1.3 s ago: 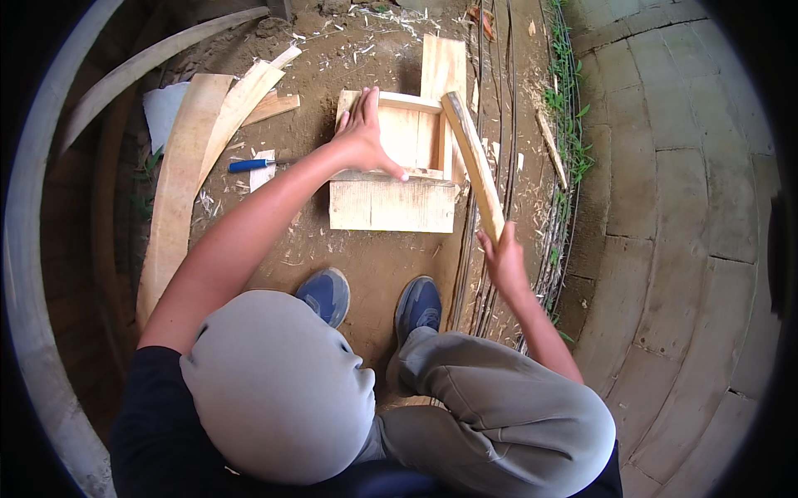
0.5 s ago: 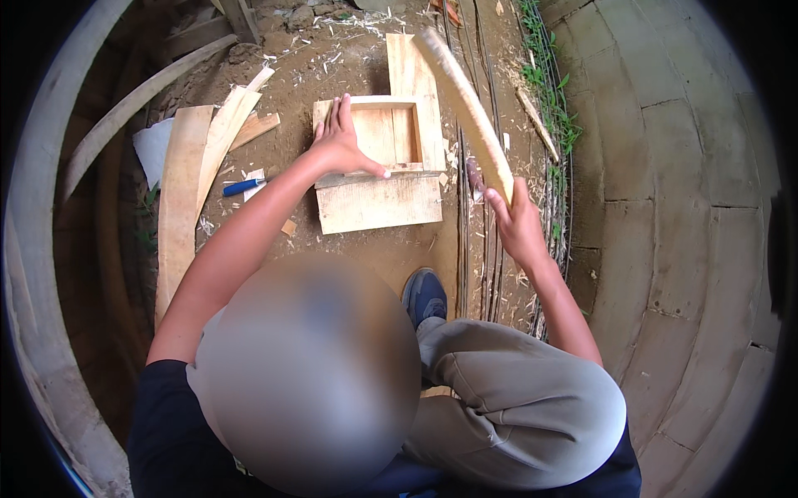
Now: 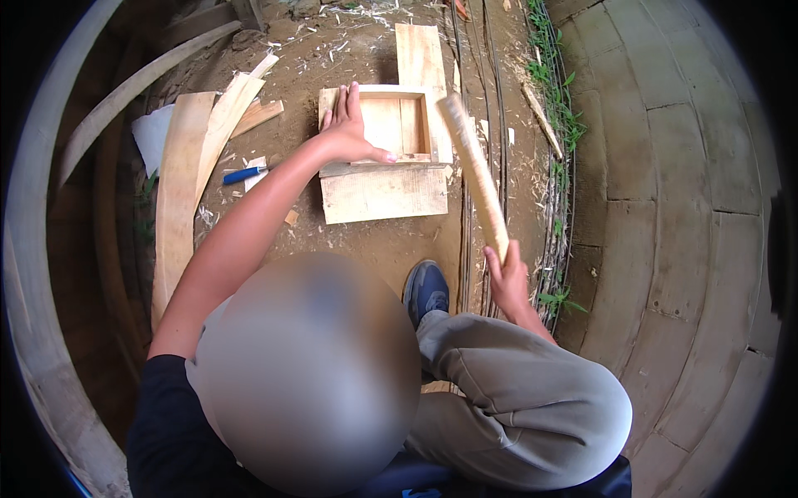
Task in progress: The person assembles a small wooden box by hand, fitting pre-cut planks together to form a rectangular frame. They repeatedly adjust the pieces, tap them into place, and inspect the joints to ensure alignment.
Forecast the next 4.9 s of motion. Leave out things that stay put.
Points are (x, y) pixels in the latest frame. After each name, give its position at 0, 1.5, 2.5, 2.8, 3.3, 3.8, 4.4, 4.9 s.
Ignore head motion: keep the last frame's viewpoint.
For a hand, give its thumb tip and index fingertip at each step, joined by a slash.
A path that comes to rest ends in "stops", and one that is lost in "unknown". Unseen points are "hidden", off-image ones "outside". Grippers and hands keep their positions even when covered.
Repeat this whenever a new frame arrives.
small square wooden box frame: (388, 124) (386, 126) (393, 125) (393, 124) (386, 128) (383, 133) (365, 145) (370, 115)
long narrow wooden stick: (478, 174) (456, 203) (502, 142) (505, 145) (511, 140) (473, 128) (535, 105) (566, 116)
wide flat wooden plank: (426, 87) (426, 87) (462, 78) (462, 79) (449, 82) (436, 91) (487, 133) (487, 133)
left hand: (391, 159)/(352, 82) (364, 120)/(342, 87) (365, 123)/(355, 77) (362, 123)/(352, 77) (361, 125)/(346, 80) (374, 108)/(351, 108) (338, 129)/(319, 112) (335, 104)/(328, 83)
right hand: (491, 249)/(502, 253) (474, 266)/(488, 264) (495, 202)/(498, 194) (497, 201)/(499, 196) (502, 209)/(509, 202) (496, 187)/(506, 181) (524, 178)/(529, 178) (545, 178)/(551, 177)

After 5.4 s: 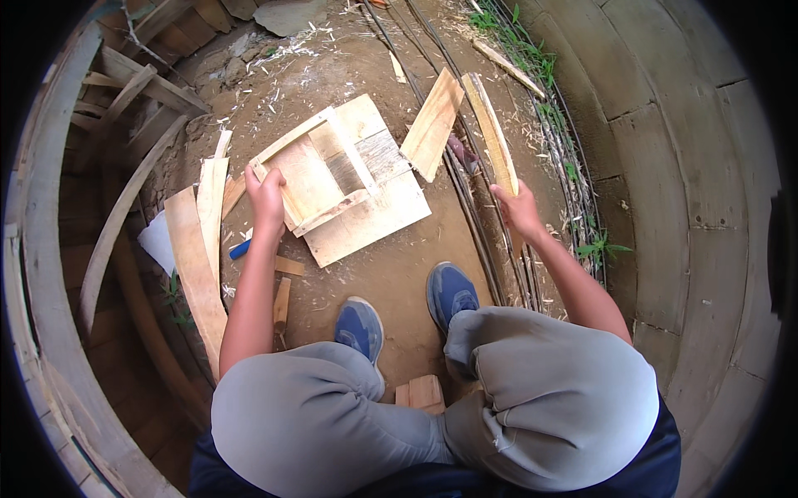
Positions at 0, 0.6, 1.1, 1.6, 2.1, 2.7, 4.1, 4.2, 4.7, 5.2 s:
small square wooden box frame: (313, 172) (320, 181) (332, 175) (337, 178) (346, 168) (338, 147) (337, 151) stops
long narrow wooden stick: (491, 137) (473, 126) (428, 101) (430, 107) (422, 103) (427, 100) (423, 103) stops
wide flat wooden plank: (431, 124) (431, 124) (371, 119) (371, 120) (377, 121) (371, 107) (378, 105) stops
left hand: (278, 176)/(259, 159) (285, 181)/(276, 166) (301, 171)/(293, 156) (306, 171)/(293, 154) (310, 157)/(295, 150) (302, 135)/(292, 141) (325, 138)/(289, 125) (327, 140)/(289, 126) (320, 138)/(289, 126) (305, 133)/(293, 126)
right hand: (491, 185)/(501, 189) (443, 150)/(454, 145) (410, 153)/(419, 140) (411, 159)/(423, 143) (409, 163)/(422, 149) (401, 138)/(414, 127) (399, 135)/(405, 127) stops

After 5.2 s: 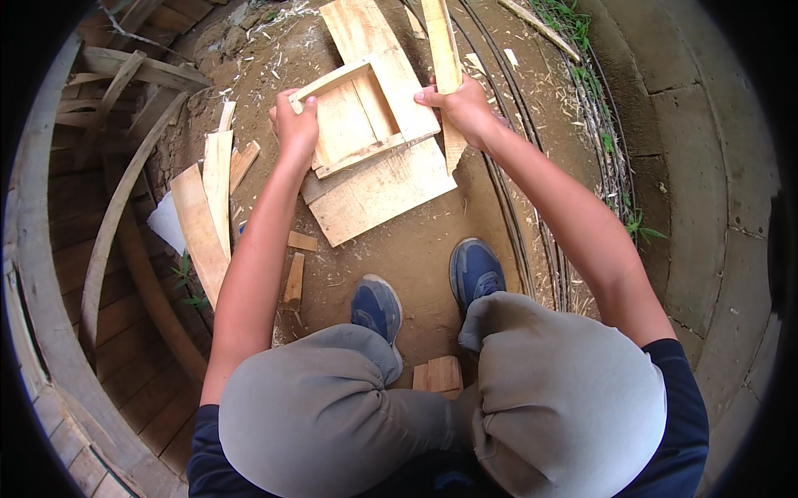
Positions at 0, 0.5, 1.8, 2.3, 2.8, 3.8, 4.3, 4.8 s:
left hand: (312, 98)/(299, 92) (314, 98)/(299, 91) (338, 101)/(310, 86) (339, 103)/(311, 86) (319, 98)/(312, 85) (318, 100)/(317, 88) (361, 105)/(319, 84) (349, 100)/(321, 85)

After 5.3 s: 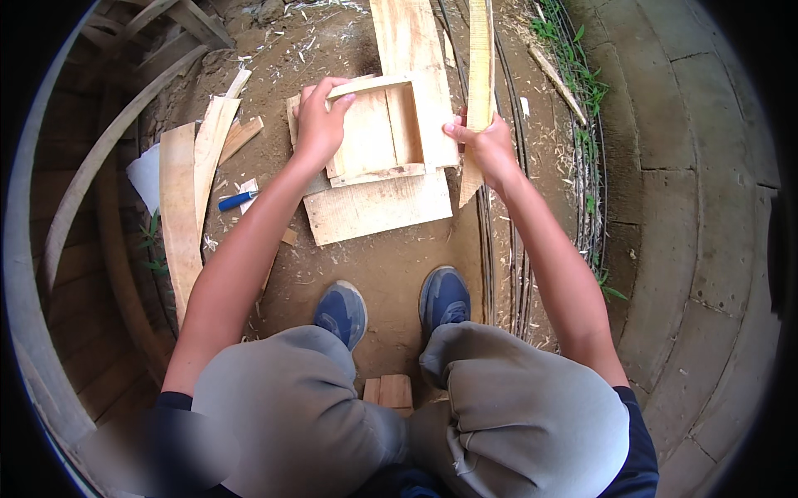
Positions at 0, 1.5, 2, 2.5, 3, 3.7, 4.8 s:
small square wooden box frame: (374, 129) (293, 138) (293, 148) (304, 131) (358, 128) (372, 125) (378, 124)
long narrow wooden stick: (481, 90) (545, 182) (499, 82) (518, 104) (510, 147) (500, 161) (501, 170)
wide flat wooden plank: (421, 77) (436, 165) (431, 165) (444, 116) (439, 156) (435, 174) (432, 178)
left hand: (351, 95)/(348, 84) (258, 107)/(260, 87) (263, 116)/(266, 96) (269, 108)/(267, 94) (339, 91)/(337, 80) (349, 93)/(341, 79) (380, 115)/(364, 73)
right hand: (445, 129)/(460, 115) (514, 191)/(518, 193) (485, 125)/(491, 107) (490, 146)/(500, 137) (466, 182)/(477, 175) (455, 200)/(467, 193) (457, 202)/(466, 192)

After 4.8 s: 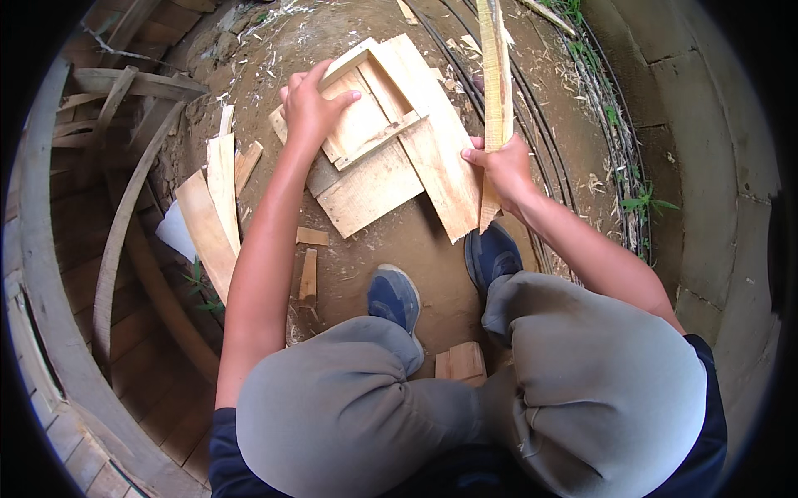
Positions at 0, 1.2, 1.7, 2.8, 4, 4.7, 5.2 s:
long narrow wooden stick: (499, 105) (487, 88) (485, 85) (475, 76) (684, 72) (526, 104) (501, 28)
left hand: (359, 96)/(327, 65) (350, 81)/(322, 63) (350, 71)/(330, 50) (378, 149)/(338, 50) (386, 146)/(325, 65) (383, 149)/(327, 64) (383, 146)/(319, 62)
right hand: (466, 152)/(473, 139) (463, 131)/(474, 111) (462, 131)/(474, 105) (458, 130)/(471, 109) (601, 174)/(615, 164) (559, 204)/(573, 186) (568, 124)/(579, 112)

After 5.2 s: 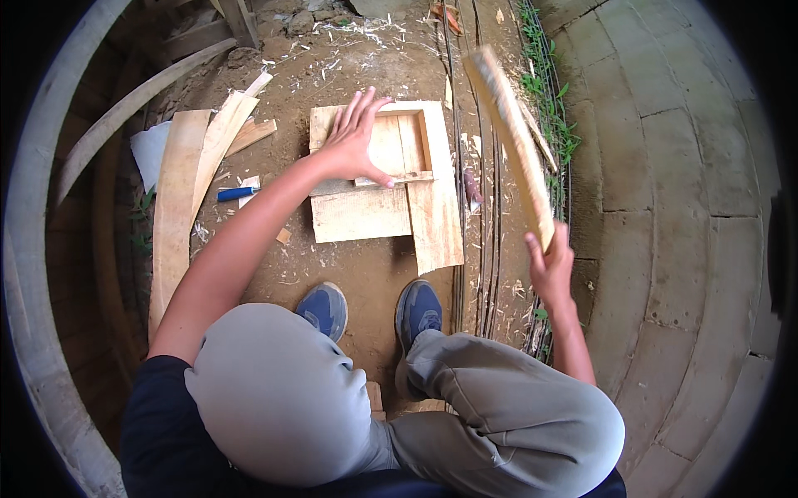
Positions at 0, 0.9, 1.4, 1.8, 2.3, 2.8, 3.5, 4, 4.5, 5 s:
small square wooden box frame: (391, 144) (393, 145) (391, 144) (383, 143) (388, 139) (406, 124) (385, 136) (378, 140) (408, 138) (410, 140)
long narrow wooden stick: (520, 149) (465, 128) (509, 120) (482, 139) (482, 158) (500, 150) (488, 152) (486, 156) (494, 157) (520, 173)
wide flat wooden plank: (435, 190) (435, 190) (435, 190) (435, 190) (442, 186) (450, 184) (439, 192) (435, 192) (451, 186) (465, 182)
left hand: (387, 187)/(383, 95) (391, 188)/(339, 116) (388, 184)/(334, 115) (372, 150)/(332, 115) (356, 134)/(337, 99) (369, 117)/(351, 69) (350, 129)/(338, 90) (341, 137)/(328, 98) (379, 137)/(349, 78) (345, 115)/(355, 98)
right hand: (530, 231)/(541, 227) (489, 191)/(500, 199) (490, 196)/(500, 200) (464, 195)/(478, 190) (450, 225)/(468, 202) (459, 224)/(480, 198) (453, 232)/(473, 202) (451, 231)/(473, 200) (459, 228)/(479, 200) (470, 232)/(493, 206)

